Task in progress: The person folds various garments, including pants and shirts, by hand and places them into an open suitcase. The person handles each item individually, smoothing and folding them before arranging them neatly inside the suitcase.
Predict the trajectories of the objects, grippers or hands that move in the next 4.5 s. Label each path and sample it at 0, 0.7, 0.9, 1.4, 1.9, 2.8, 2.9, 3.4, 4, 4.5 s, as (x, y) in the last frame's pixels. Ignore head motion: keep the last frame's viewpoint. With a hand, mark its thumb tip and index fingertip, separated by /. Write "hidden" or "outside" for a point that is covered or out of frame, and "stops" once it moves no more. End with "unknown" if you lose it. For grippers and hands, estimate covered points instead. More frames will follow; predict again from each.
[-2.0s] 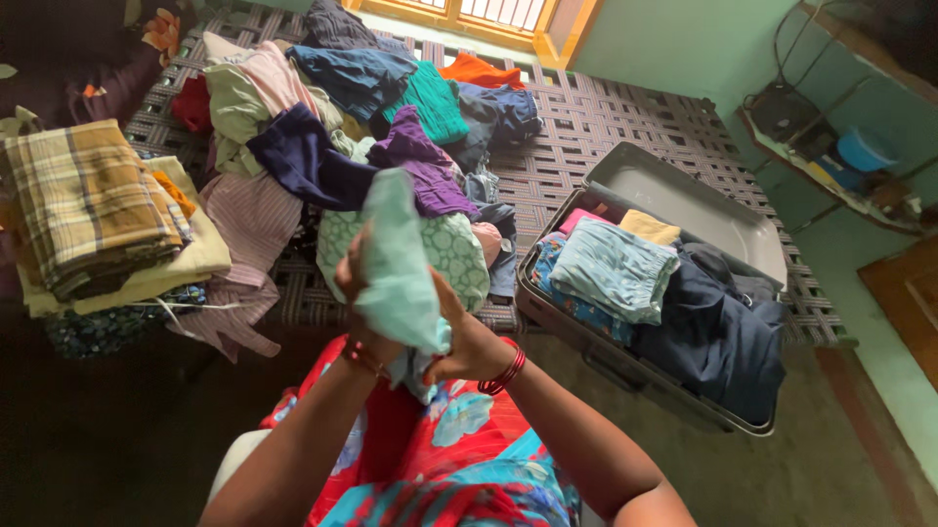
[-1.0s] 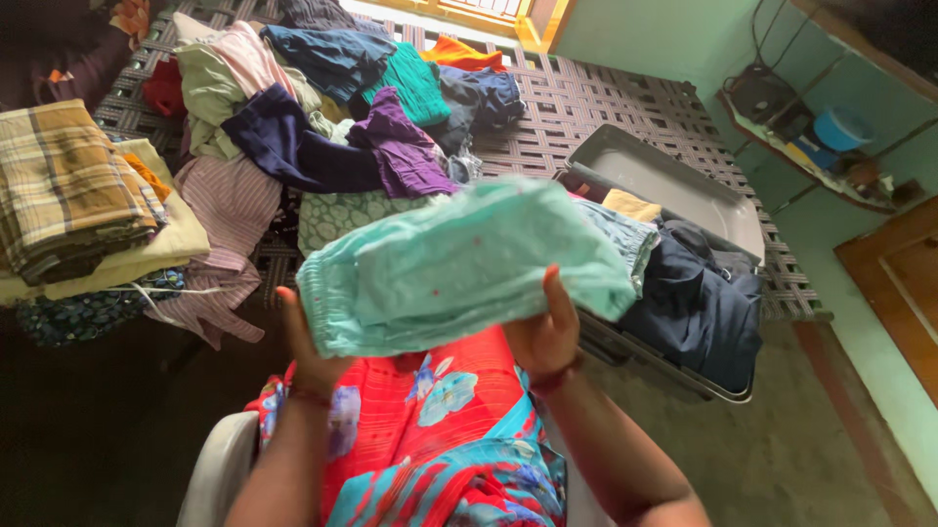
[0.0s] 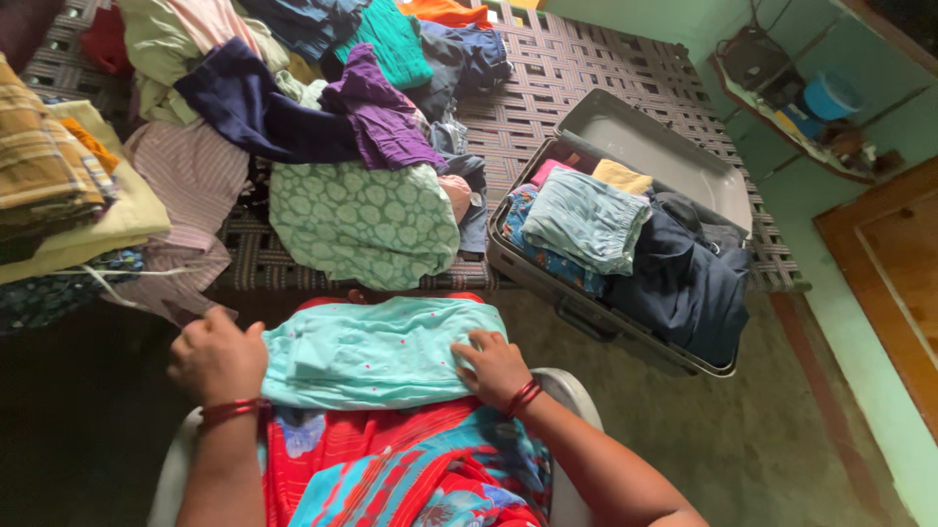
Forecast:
mint green pants: (381, 353) (369, 355) (368, 355) (365, 365) (373, 361) (376, 359) (376, 359) (397, 363) (392, 362) (388, 363)
left hand: (272, 327)/(234, 317) (403, 344)/(386, 303) (418, 363)/(398, 320) (408, 363)/(362, 317) (388, 332)/(378, 327) (296, 326)/(252, 317) (277, 325)/(244, 336) (274, 319)/(281, 331) (275, 328)/(277, 316) (283, 321)/(288, 312)
right hand: (462, 375)/(455, 348) (459, 339)/(472, 298) (419, 368)/(428, 327) (459, 355)/(485, 320) (442, 344)/(446, 331) (440, 342)/(452, 308) (439, 341)/(449, 310) (306, 394)/(299, 349) (282, 361)/(295, 319) (288, 337)/(298, 311)

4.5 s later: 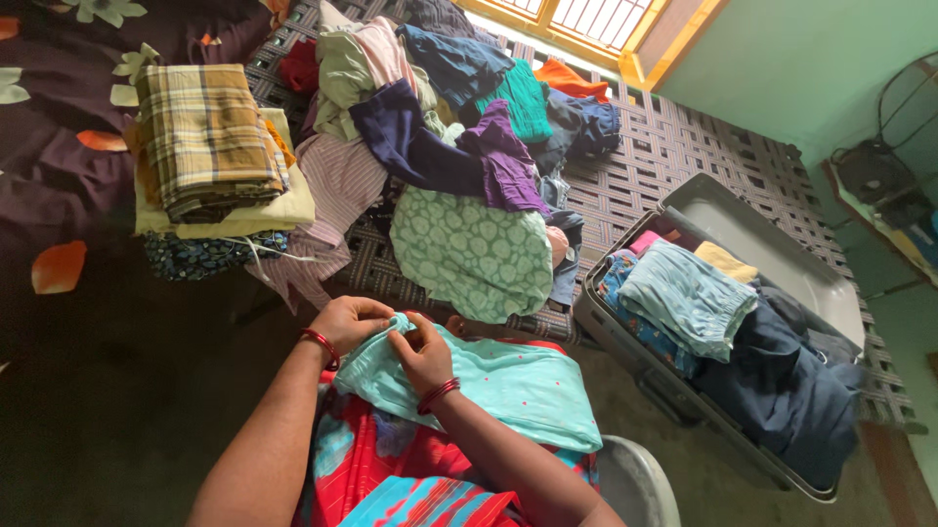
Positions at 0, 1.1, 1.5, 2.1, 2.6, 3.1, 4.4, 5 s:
mint green pants: (472, 384) (478, 385) (473, 383) (447, 366) (464, 368) (470, 375) (491, 359) hidden
folded bright pink garment: (645, 242) (645, 242) (645, 242) (645, 242) (645, 242) (645, 242) (664, 252) (651, 234)
left hand: (390, 322)/(394, 315) (376, 303)/(370, 302) (391, 337)/(368, 335) (373, 316)/(369, 300) (377, 332)/(353, 308) (472, 403)/(464, 346) (462, 367)/(453, 320) unknown
right hand: (393, 336)/(404, 316) (414, 320)/(411, 307) (389, 361)/(397, 330) (539, 377)/(572, 354) (569, 387)/(592, 367) (520, 385)/(532, 357) (630, 260)/(639, 253) (666, 237)/(665, 238)

